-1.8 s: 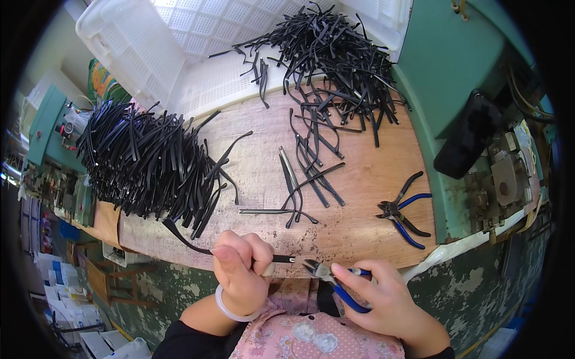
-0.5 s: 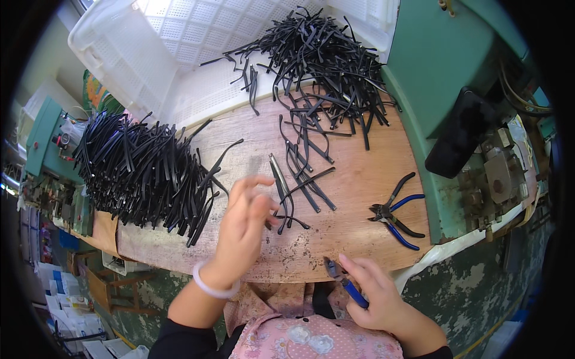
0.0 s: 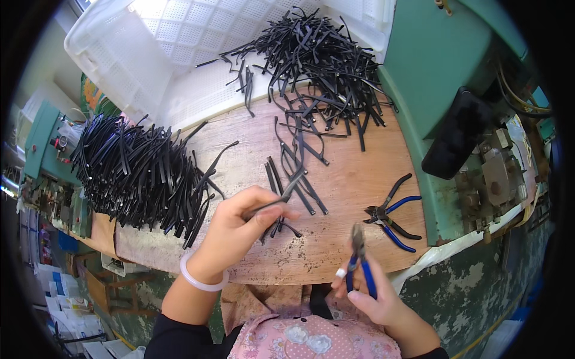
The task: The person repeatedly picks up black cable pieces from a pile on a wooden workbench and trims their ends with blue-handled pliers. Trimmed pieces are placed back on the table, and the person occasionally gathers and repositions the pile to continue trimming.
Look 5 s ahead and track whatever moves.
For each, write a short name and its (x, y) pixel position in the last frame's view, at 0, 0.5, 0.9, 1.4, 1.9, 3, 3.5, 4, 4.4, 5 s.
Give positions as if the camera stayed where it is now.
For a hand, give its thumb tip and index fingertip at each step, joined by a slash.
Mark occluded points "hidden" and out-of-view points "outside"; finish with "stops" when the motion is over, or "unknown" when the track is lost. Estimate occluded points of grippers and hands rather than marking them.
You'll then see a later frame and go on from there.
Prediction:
blue-handled cutting pliers: (359, 258) (310, 287) (314, 286) (316, 285) (318, 290) (311, 280) (327, 282) (327, 280) (312, 287) (314, 291)
bunch of black plastic strips: (265, 211) (258, 230) (234, 265) (240, 253) (258, 196) (218, 275) (263, 196) (264, 199) (261, 225) (220, 290)
black plastic strip: (280, 199) (251, 204) hidden hidden hidden hidden hidden hidden hidden hidden
black plastic strip: (278, 180) (278, 180) (278, 180) (278, 180) (278, 197) hidden hidden hidden hidden hidden
black plastic strip: (271, 182) (271, 182) (271, 182) (271, 182) (271, 182) (271, 182) (276, 199) (278, 199) hidden hidden
left hand: (283, 213)/(282, 197) (260, 214)/(260, 253) (224, 258)/(249, 276) (237, 246)/(256, 259) (265, 194)/(272, 188) (216, 272)/(248, 269) (265, 198)/(270, 186) (274, 199)/(275, 202) (253, 209)/(270, 246) (219, 306)/(251, 284)
right hand: (344, 298)/(351, 247) (328, 307)/(306, 279) (331, 310)/(309, 279) (331, 307)/(315, 272) (330, 313)/(317, 278) (321, 305)/(307, 269) (333, 308)/(325, 269) (332, 304)/(325, 266) (329, 308)/(311, 277) (329, 315)/(312, 282)

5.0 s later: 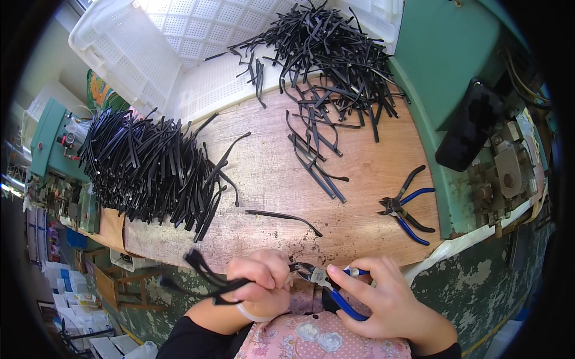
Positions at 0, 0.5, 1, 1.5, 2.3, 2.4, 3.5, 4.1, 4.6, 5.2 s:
blue-handled cutting pliers: (330, 284) (333, 286) (330, 280) (329, 284) (332, 288) (332, 289) (328, 279) (331, 277) (334, 285) (339, 273)
bunch of black plastic strips: (235, 283) (263, 206) (276, 219) (243, 242) (303, 186) (303, 186) (280, 215) (239, 281) (295, 165) (268, 196)
black plastic strip: (324, 178) (324, 178) (324, 178) (324, 178) (324, 178) (324, 178) (324, 178) (324, 178) (329, 177) (286, 171)
black plastic strip: hidden hidden hidden hidden hidden hidden (317, 162) (317, 162) (319, 168) (337, 217)
left hand: (234, 299)/(267, 277) (274, 210)/(271, 196) (272, 207)/(292, 234) (231, 239)/(266, 252) (303, 183)/(307, 175) (301, 185)/(308, 176) (286, 200)/(288, 237) (240, 274)/(267, 270) (292, 167)/(305, 157) (275, 193)/(283, 206)
right hand: (344, 309)/(328, 274) (345, 309)/(334, 274) (345, 303)/(330, 269) (347, 308)/(327, 275) (347, 309)/(333, 278) (347, 310)/(332, 279) (346, 301)/(327, 269) (344, 303)/(331, 268) (346, 308)/(334, 275) (347, 299)/(337, 262)

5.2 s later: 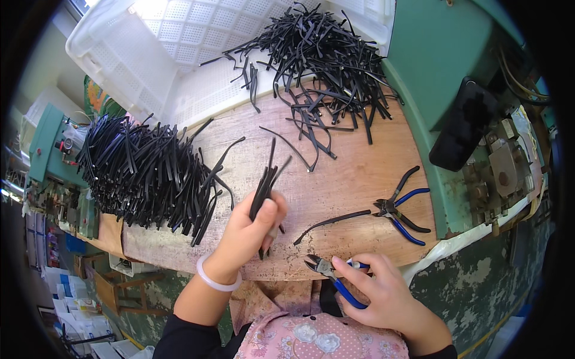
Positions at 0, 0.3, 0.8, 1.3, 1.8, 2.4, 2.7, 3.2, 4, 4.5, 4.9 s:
blue-handled cutting pliers: (334, 275) (320, 283) (327, 283) (331, 288) (368, 269) (324, 281) (328, 281) (333, 282) (334, 277) (325, 282) (329, 287)
bunch of black plastic strips: (263, 199) (268, 223) (232, 267) (262, 224) (299, 207) (268, 216) (245, 255) (234, 255) (260, 201) (267, 220) (237, 287)
black plastic strip: (279, 175) (281, 201) hidden hidden hidden hidden hidden hidden hidden hidden hidden
black plastic strip: (332, 219) (332, 219) (332, 219) (332, 219) (324, 196) hidden hidden hidden hidden hidden hidden
black plastic strip: (289, 144) (289, 144) (289, 144) (289, 144) (289, 144) (289, 144) (289, 144) (289, 144) (286, 189) hidden hidden
left hand: (270, 197)/(278, 209) (258, 196)/(272, 238) (213, 285)/(254, 277) (259, 199)/(279, 217) (318, 216)/(316, 210) (266, 208)/(277, 243) (236, 254)/(262, 260) (229, 259)/(255, 255) (285, 202)/(282, 188) (267, 214)/(278, 248) (235, 295)/(262, 283)
right hand: (343, 300)/(332, 264) (338, 305)/(319, 272) (343, 309)/(325, 275) (343, 312)/(331, 279) (351, 311)/(365, 247) (344, 300)/(324, 271) (346, 304)/(327, 271) (348, 307)/(332, 274) (346, 301)/(333, 267) (345, 300)/(324, 272) (347, 309)/(326, 277)

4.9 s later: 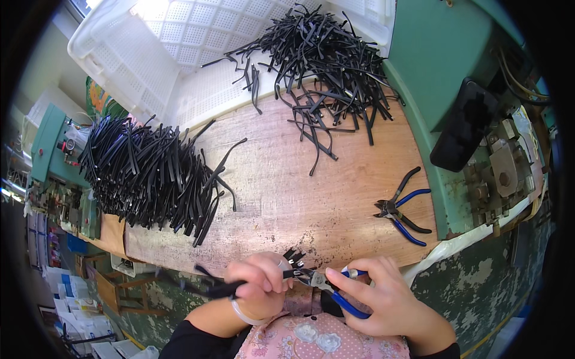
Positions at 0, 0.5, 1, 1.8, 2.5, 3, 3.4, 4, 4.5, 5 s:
blue-handled cutting pliers: (330, 286) (342, 276) (341, 279) (344, 284) (321, 290) (327, 290) (337, 285) (332, 287) (336, 291) (327, 284)
bunch of black plastic strips: (238, 285) (263, 202) (305, 163) (255, 250) (259, 223) (231, 310) (228, 264) (250, 235) (300, 179) (268, 220)
left hand: (237, 293)/(263, 282) (279, 183)/(291, 185) (304, 163)/(310, 154) (265, 237)/(261, 231) (274, 221)/(273, 249) (241, 312)/(255, 293) (225, 248)/(249, 263) (266, 223)/(286, 219) (293, 183)/(298, 173) (268, 206)/(278, 239)
right hand: (348, 309)/(327, 276) (351, 300)/(343, 265) (351, 301)/(341, 268) (349, 305)/(341, 274) (342, 308)/(318, 280) (345, 309)/(325, 281) (345, 307)/(335, 275) (347, 308)/(332, 277) (345, 311)/(335, 280) (344, 303)/(325, 273)

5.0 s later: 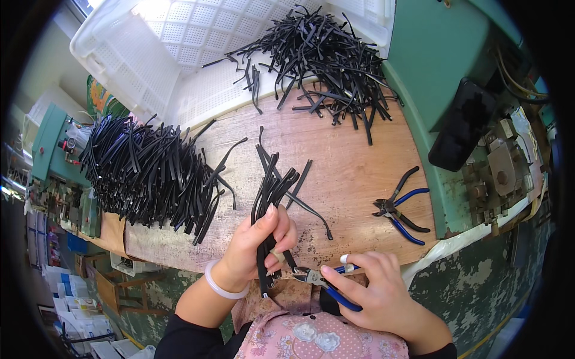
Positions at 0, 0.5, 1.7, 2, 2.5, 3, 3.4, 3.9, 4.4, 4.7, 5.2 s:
blue-handled cutting pliers: (325, 283) (333, 282) (335, 285) (333, 278) (332, 284) (334, 281) (332, 286) (342, 278) (324, 285) stops
bunch of black plastic strips: (267, 218) (236, 275) (297, 207) (264, 211) (240, 252) (243, 243) (296, 196) (282, 217) (272, 224) (273, 226) (233, 288)
black plastic strip: (299, 186) (299, 186) (299, 186) (299, 186) (299, 186) (299, 186) (296, 193) (314, 205) hidden hidden hidden
black plastic strip: (304, 206) (304, 206) (315, 207) hidden hidden hidden hidden hidden hidden hidden hidden
left hand: (267, 204)/(277, 237) (231, 273)/(261, 274) (291, 210)/(296, 198) (263, 200)/(280, 229) (227, 254)/(263, 263) (234, 237)/(266, 244) (295, 201)/(297, 192) (292, 223)/(281, 214) (278, 211)/(279, 243) (266, 215)/(274, 245) (229, 300)/(257, 284)
right hand: (342, 301)/(323, 271) (347, 306)/(329, 272) (346, 306)/(336, 274) (344, 299)/(331, 267) (347, 306)/(328, 273) (348, 306)/(332, 275) (343, 307)/(331, 274) (344, 302)/(339, 266) (343, 303)/(322, 274) (346, 304)/(324, 275) (342, 310)/(325, 279)

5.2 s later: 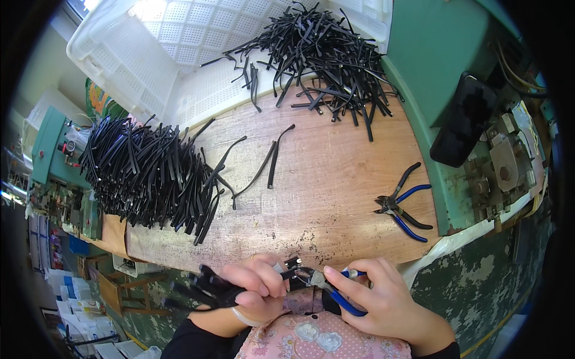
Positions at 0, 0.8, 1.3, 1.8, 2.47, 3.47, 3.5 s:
blue-handled cutting pliers: (328, 285) (330, 283) (342, 274) (326, 287) (332, 284) (349, 280) (353, 279)
bunch of black plastic strips: (234, 289) (269, 163) (259, 205) (258, 230) (241, 259) (283, 189) (279, 196)
black plastic strip: (275, 154) (278, 143) (264, 152) hidden hidden hidden hidden
black plastic strip: (257, 174) (257, 174) (257, 174) (257, 174) (257, 174) (275, 161) (289, 166)
left hand: (229, 302)/(257, 284) (277, 173)/(264, 167) (279, 201)/(279, 217) (266, 230)/(267, 251) (239, 249)/(257, 265) (286, 192)/(279, 186) (290, 203)/(281, 194)
right hand: (344, 309)/(327, 278) (342, 303)/(328, 273) (346, 296)/(339, 261) (346, 305)/(324, 275) (348, 305)/(331, 275) (347, 302)/(345, 266) (348, 301)/(349, 262)

